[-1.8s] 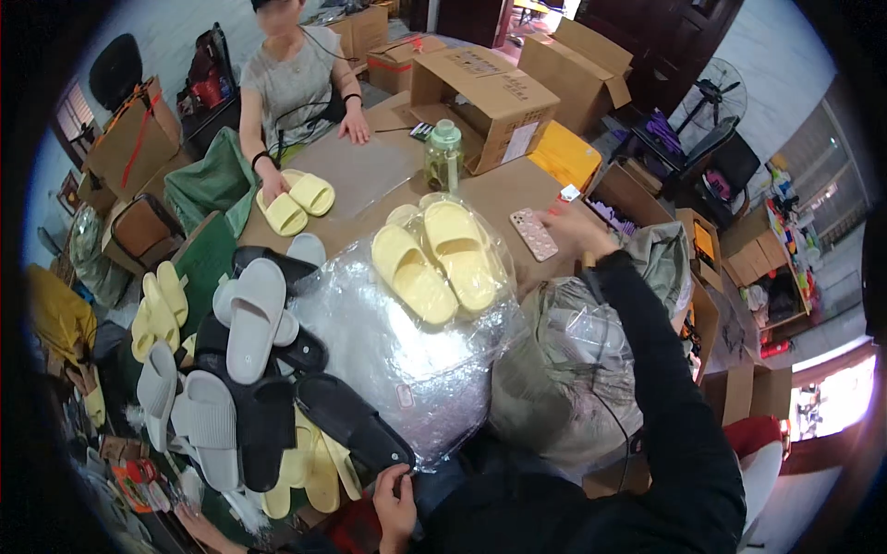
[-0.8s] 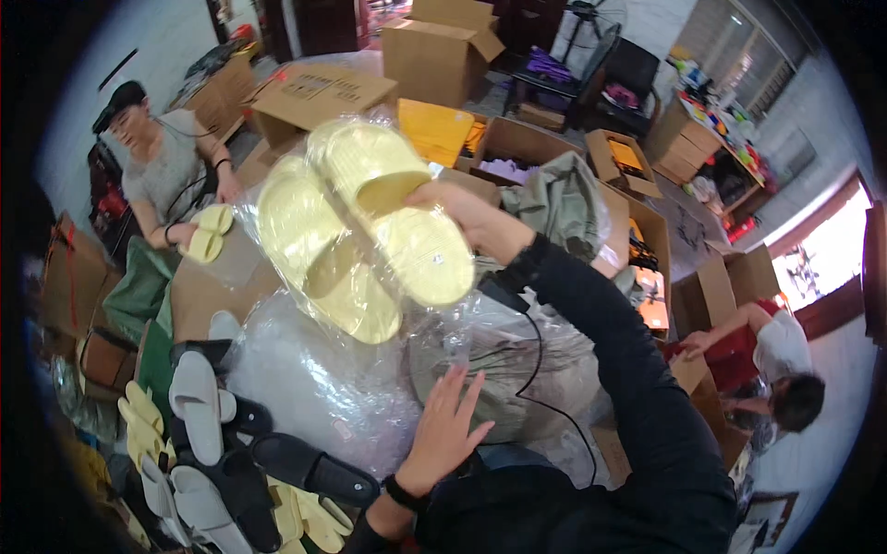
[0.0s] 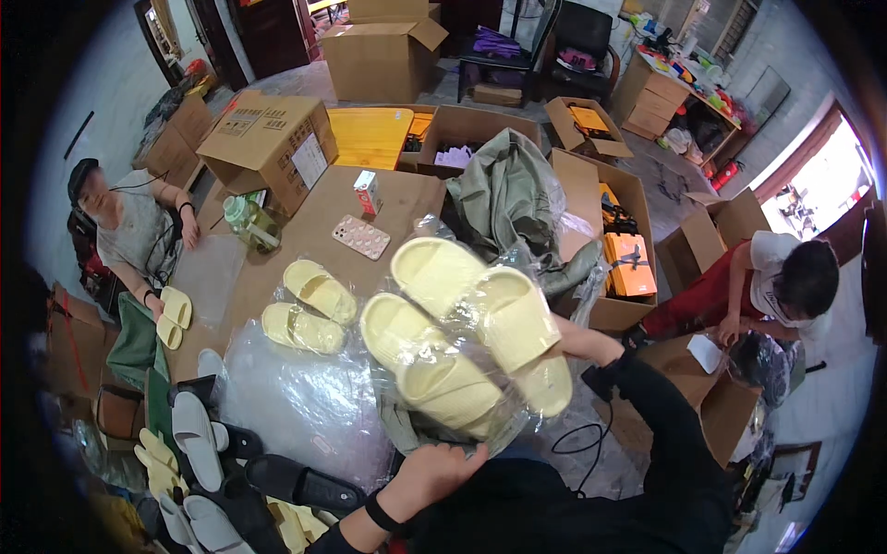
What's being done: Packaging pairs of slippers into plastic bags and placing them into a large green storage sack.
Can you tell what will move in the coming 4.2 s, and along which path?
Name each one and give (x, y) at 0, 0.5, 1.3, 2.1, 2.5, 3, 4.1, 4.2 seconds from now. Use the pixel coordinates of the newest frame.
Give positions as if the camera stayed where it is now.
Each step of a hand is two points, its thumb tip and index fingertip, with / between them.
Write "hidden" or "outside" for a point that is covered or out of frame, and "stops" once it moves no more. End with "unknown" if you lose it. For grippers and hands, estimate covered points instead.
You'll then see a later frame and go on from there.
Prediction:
bagged pair of yellow slippers: (464, 337) (473, 385) (460, 377) (481, 369) (481, 372) (476, 380) stops
large green woven sack: (450, 415) (478, 326) (463, 338) (495, 342) (492, 336) (487, 346) (500, 343) (507, 342)
left hand: (461, 466)/(482, 451) (421, 448)/(430, 438) (452, 410)/(452, 397) (470, 413)/(470, 403) (475, 412)/(469, 409) (468, 422)/(465, 414) (456, 419)/(455, 411) (451, 425)/(451, 418)
right hand: (536, 357)/(514, 311) (528, 372)/(497, 350) (607, 251)/(596, 257) (604, 248)/(603, 234) (604, 241)/(604, 236) (592, 245)/(586, 249) (626, 278)/(614, 266) (644, 279)/(638, 266)

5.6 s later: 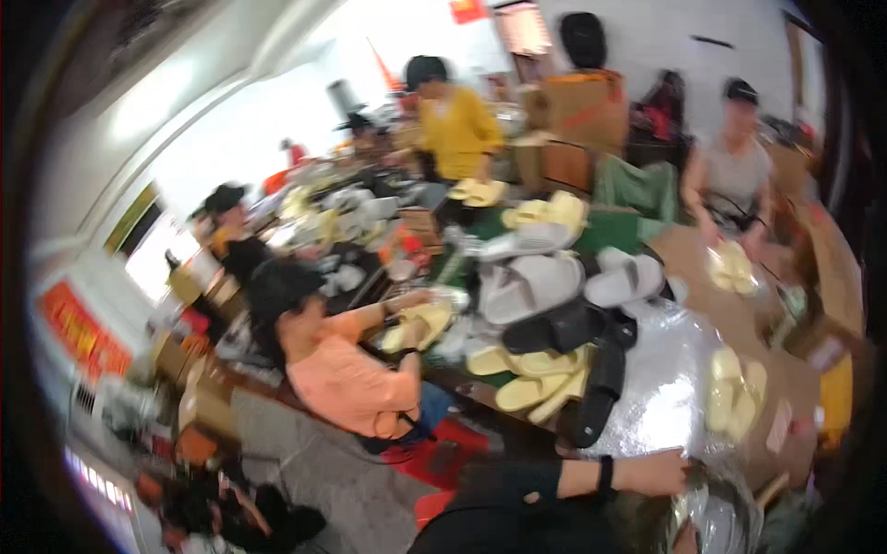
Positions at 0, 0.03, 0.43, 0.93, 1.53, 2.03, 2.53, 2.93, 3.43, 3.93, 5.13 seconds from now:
bagged pair of yellow slippers: (736, 392) (736, 392) (736, 392) (741, 387) (782, 367) outside outside stops
large green woven sack: (714, 512) (719, 516) (817, 447) (799, 465) (753, 535) (728, 547) outside outside hidden outside (719, 548)
left hand: (665, 491)/(671, 490) (661, 491)/(669, 490) (637, 463)/(648, 464) (605, 469)/(620, 460) (620, 449)/(635, 432) (696, 435)/(697, 435) (695, 424)/(695, 420) (688, 469)/(680, 473) (742, 410)/(733, 430) (734, 431)/(717, 434) (667, 528)/(707, 515)
right hand: (669, 519)/(685, 494) (667, 527)/(685, 502) (645, 545)/(669, 520) (754, 394)/(759, 402) (768, 387)/(768, 386) outside outside unknown

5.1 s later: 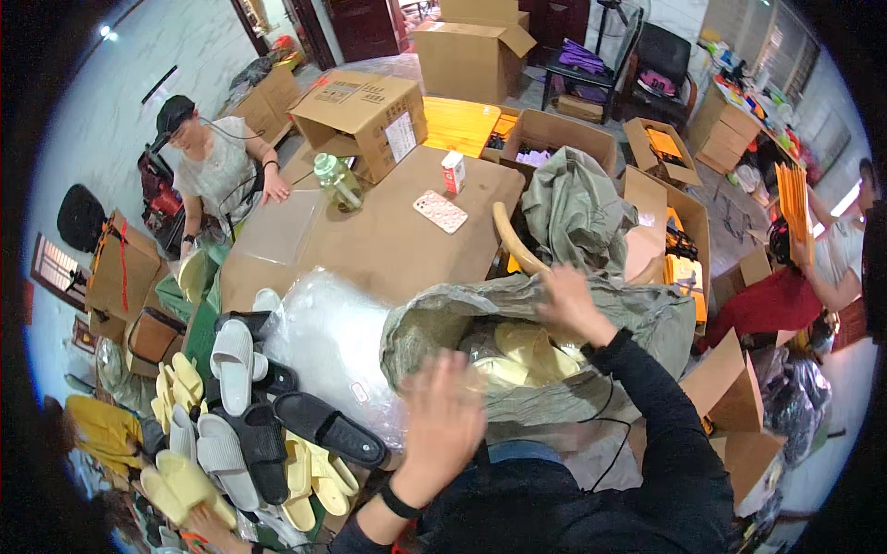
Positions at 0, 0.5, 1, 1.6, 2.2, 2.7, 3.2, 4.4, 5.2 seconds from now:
large green woven sack: (534, 346) (537, 344) (555, 368) (449, 424) (419, 400) stops
pair of yellow slippers: (184, 492) (184, 492) (184, 492) (184, 492) (178, 476) (203, 446) (308, 378) (350, 356) (359, 401)
left hand: (480, 411)/(475, 369) (513, 461)/(515, 458) (521, 471)/(536, 462) (429, 463)/(439, 437) (272, 454)/(247, 462) (298, 447)/(292, 450) (392, 389)/(385, 373) (409, 387)/(401, 370) (387, 386)/(387, 380)
right hand: (543, 308)/(540, 274) (590, 215)/(605, 211) (600, 410)/(615, 402) (469, 458)/(462, 457) (314, 448)/(297, 431) (329, 396)/(306, 372) (388, 299)/(388, 284) (400, 300)/(395, 297) (414, 330)/(411, 332)

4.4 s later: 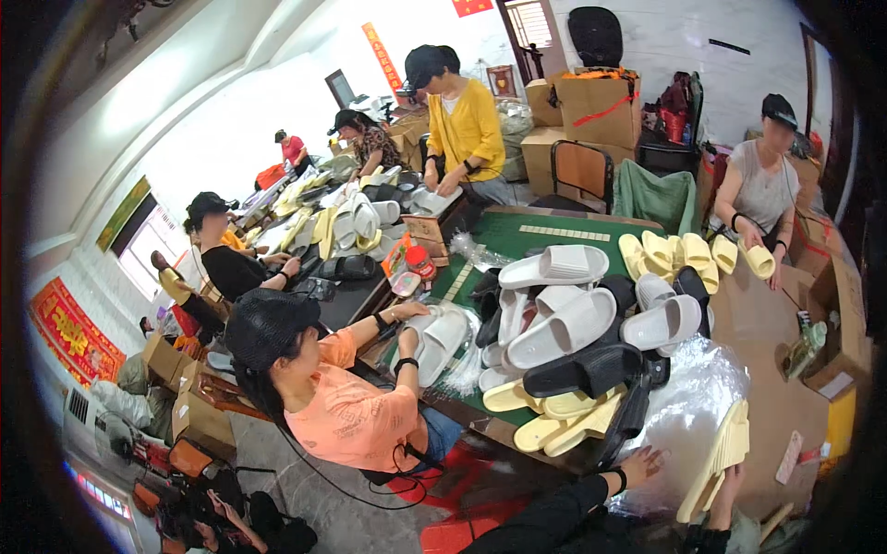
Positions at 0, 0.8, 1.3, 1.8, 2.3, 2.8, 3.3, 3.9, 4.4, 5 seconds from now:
pair of yellow slippers: (718, 457) (702, 490) (683, 511) (691, 468) (697, 466) (689, 483) (667, 504) (698, 514) (690, 527) (704, 494)
clear plastic bag: hidden (674, 440) (686, 431) (697, 406) (692, 399) (695, 413) (696, 431) (687, 433) (690, 437) (706, 422)
left hand: (645, 480)/(660, 469) (648, 463)/(651, 459) (662, 453)/(658, 452) (673, 452)/(672, 449) (676, 468)/(686, 459) (662, 465)/(672, 452) (646, 427)/(652, 418) (637, 470)/(638, 468) (665, 430)/(667, 432) (667, 436)/(684, 420)
right hand: (734, 459)/(733, 451) (719, 487)/(714, 482) (704, 527)/(697, 515) (704, 487)/(702, 485) (688, 474)/(692, 470) (691, 490)/(695, 484) (680, 501)/(683, 492) (712, 517)/(704, 512) (706, 536)/(700, 529) (701, 499)/(704, 495)

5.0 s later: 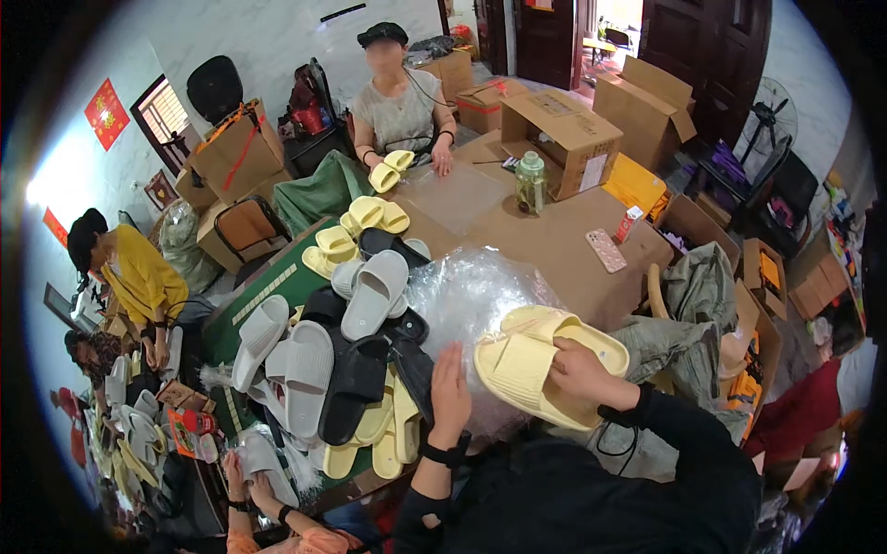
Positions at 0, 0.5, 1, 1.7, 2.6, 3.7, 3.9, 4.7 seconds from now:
pair of yellow slippers: (550, 364) (554, 354) (521, 345) (512, 319) (515, 336) (546, 257) stops
clear plastic bag: (482, 325) (477, 320) (468, 324) (498, 331) (498, 339) (557, 269) stops
pair of light gray slippers: (263, 468) (263, 468) (263, 468) (263, 468) (263, 468) (263, 468) (263, 468) (365, 379)
left hand: (459, 369)/(458, 346) (495, 375)/(494, 352) (524, 392)/(541, 368) (546, 417)/(567, 398) (470, 378)/(465, 367) (480, 412)/(479, 403) (443, 409)/(437, 396) (349, 436)/(332, 437)
right hand: (551, 370)/(551, 365) (553, 379)/(554, 370) (522, 361)/(525, 350) (511, 319)/(513, 314) (512, 333)/(503, 329) (606, 269)/(617, 249) (574, 266)/(578, 247) (388, 420)/(393, 422)

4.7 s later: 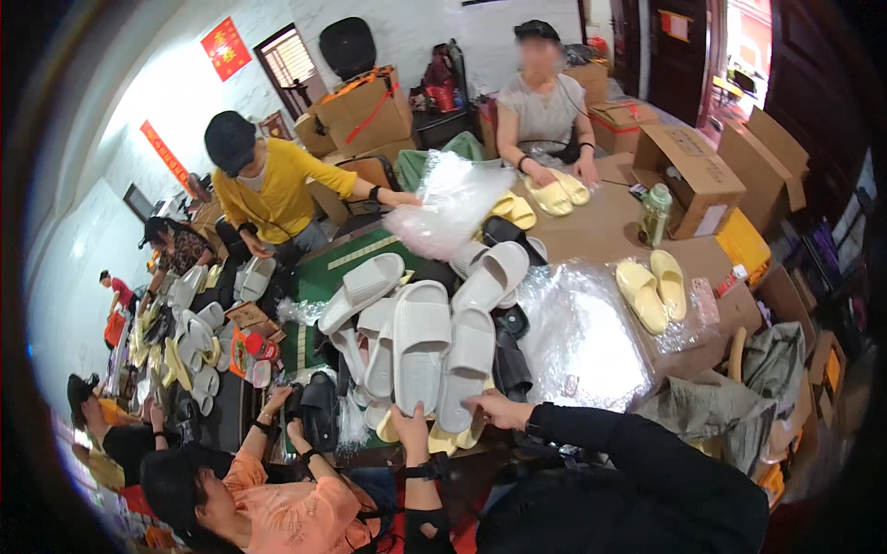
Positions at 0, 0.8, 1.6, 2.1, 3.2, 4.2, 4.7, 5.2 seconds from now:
pair of light gray slippers: (443, 356) (592, 324) (610, 346) (594, 345) (619, 380) (607, 428) (613, 431) (619, 420)
clear plastic bag: (582, 339) (582, 339) (582, 339) (560, 350) (566, 361) (587, 344) stops
left hand: (418, 405)/(399, 401) (561, 388)/(561, 383) (555, 410)/(563, 391) (560, 411)/(565, 401) (567, 428)/(570, 412) (542, 385)/(539, 387) (558, 401)/(548, 402) (555, 388)/(554, 383)
right hand: (462, 401)/(466, 405) (617, 351)/(623, 331) (608, 347)/(623, 333) (604, 341)/(614, 340) (640, 377)/(633, 376) (624, 425)/(622, 423) (625, 423)/(626, 424) (631, 408)/(629, 405)

